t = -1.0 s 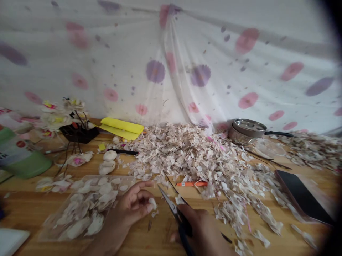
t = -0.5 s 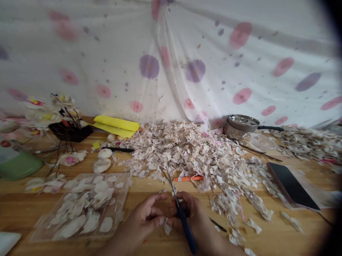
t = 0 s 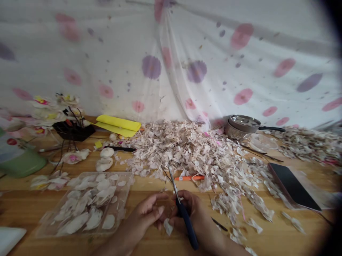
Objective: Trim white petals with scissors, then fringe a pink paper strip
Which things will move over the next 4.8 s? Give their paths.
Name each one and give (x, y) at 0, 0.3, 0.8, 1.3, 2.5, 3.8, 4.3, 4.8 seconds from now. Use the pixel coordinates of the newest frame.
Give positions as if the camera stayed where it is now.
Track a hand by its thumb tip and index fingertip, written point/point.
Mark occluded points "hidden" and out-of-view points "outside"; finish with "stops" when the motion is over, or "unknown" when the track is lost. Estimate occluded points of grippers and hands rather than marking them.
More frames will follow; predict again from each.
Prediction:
white petal: (168, 226) (167, 222) (166, 219) (168, 222) (152, 197) hidden hidden hidden
clear plastic tray of petals: (89, 203) (89, 203) (89, 203) (89, 203) (89, 203) (89, 203) (89, 206) (101, 199)
left hand: (165, 204)/(168, 197) (168, 225)/(168, 195) (169, 219)/(169, 194) (167, 228)/(168, 195) (153, 193)/(153, 176) (70, 201)/(80, 193) (45, 216)/(53, 207) (48, 215)/(58, 208)
right hand: (165, 227)/(171, 202) (166, 224)/(173, 199) (167, 220)/(174, 197) (166, 224)/(172, 200) (173, 219)/(174, 205) unknown

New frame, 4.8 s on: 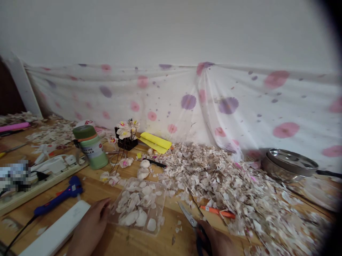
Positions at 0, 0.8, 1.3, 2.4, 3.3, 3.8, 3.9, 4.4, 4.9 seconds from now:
dark blue-handled scissors: hidden (198, 223) (197, 225) (213, 226) (207, 235) (205, 234) (204, 234) (208, 235) (209, 235)
white petal: (152, 225) hidden hidden (195, 213) (192, 223) (193, 221) (193, 221) (197, 226) (195, 223)
clear plastic tray of petals: (138, 204) (149, 205) stops
left hand: (108, 203)/(111, 201) (167, 213)/(172, 217) (166, 213)/(172, 215) (196, 210)/(193, 205) (196, 225)/(192, 218) (195, 223)/(191, 217) (196, 222)/(192, 216) (198, 222)/(194, 219) (199, 222)/(192, 215)

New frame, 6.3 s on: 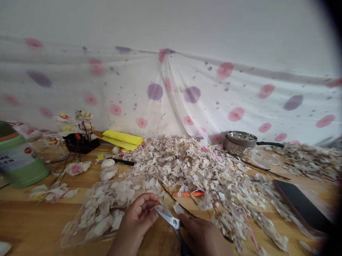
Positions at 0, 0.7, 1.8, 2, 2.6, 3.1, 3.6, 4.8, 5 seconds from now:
dark blue-handled scissors: (177, 224) (177, 225) (182, 221) (183, 222) (182, 228) (181, 229) stops
left hand: (162, 209)/(156, 199) (162, 206)/(156, 195) (163, 205)/(155, 194) (162, 206)/(156, 199) (158, 205)/(159, 203) (158, 201)/(154, 192) (160, 207)/(156, 194) stops
right hand: (176, 232)/(175, 221) (179, 237)/(173, 228) (181, 248)/(183, 242) (181, 252)/(186, 243) outside/(184, 245) (184, 251)/(184, 245) (188, 244)/(182, 245) outside/(184, 254) outside/(183, 252)

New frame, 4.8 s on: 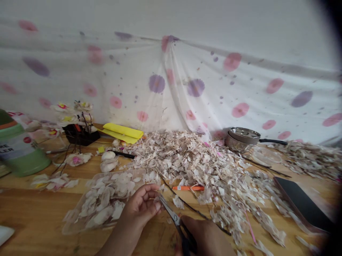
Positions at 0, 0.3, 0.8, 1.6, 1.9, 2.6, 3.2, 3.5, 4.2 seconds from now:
dark blue-handled scissors: (178, 222) (180, 223) (183, 217) (193, 218) (192, 223) (191, 231) (189, 221) (187, 222) (182, 222)
white petal: (158, 201) (158, 201) (159, 202) (170, 234) (177, 235) (177, 227) (162, 201) (160, 201) (161, 204)
left hand: (161, 200)/(157, 189) (162, 198)/(157, 187) (160, 198)/(157, 189) (175, 227)/(173, 212) (176, 229)/(174, 212) (181, 229)/(176, 229) (163, 203)/(161, 201) (162, 199)/(160, 201) (160, 202)/(160, 202)
right hand: (180, 251)/(183, 245) (182, 248)/(181, 243) (178, 243)/(181, 228) (178, 237)/(182, 216) (176, 244)/(180, 219) (183, 241)/(178, 223) (179, 245)/(184, 232) outside/(181, 232) (184, 248)/(185, 244)

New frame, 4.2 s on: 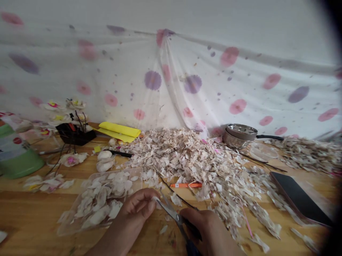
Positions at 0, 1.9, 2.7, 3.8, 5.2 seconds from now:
dark blue-handled scissors: (179, 220) (177, 231) (182, 221) (175, 225) (182, 216)
white petal: (158, 203) (153, 208) (153, 204) (157, 205) (158, 202)
left hand: (156, 200)/(157, 200) (153, 214)/(154, 214) (155, 206)/(153, 204) (158, 210)/(158, 205) (159, 198)/(160, 201)
right hand: (182, 245)/(182, 241) outside/(181, 252) outside/(186, 244) outside/(179, 243) (174, 243)/(181, 230)

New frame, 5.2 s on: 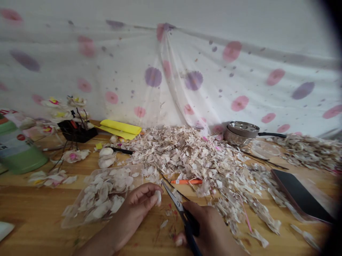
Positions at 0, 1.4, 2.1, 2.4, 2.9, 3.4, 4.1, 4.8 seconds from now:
dark blue-handled scissors: (182, 211) (175, 215) (175, 214) (175, 215) (175, 216) (175, 216) (181, 211) (177, 215)
left hand: (159, 193)/(160, 196) (156, 194)/(156, 176) (155, 197)/(157, 176) (157, 197)/(158, 177) (156, 198)/(158, 177) (156, 198)/(158, 177) (156, 193)/(157, 174) (161, 200)/(157, 175)
right hand: (174, 236)/(181, 225) (177, 247)/(177, 228) (171, 247)/(173, 224) (173, 247)/(173, 226) (176, 251)/(180, 234) (172, 247)/(177, 232) (185, 243)/(185, 230) (182, 241)/(184, 232)

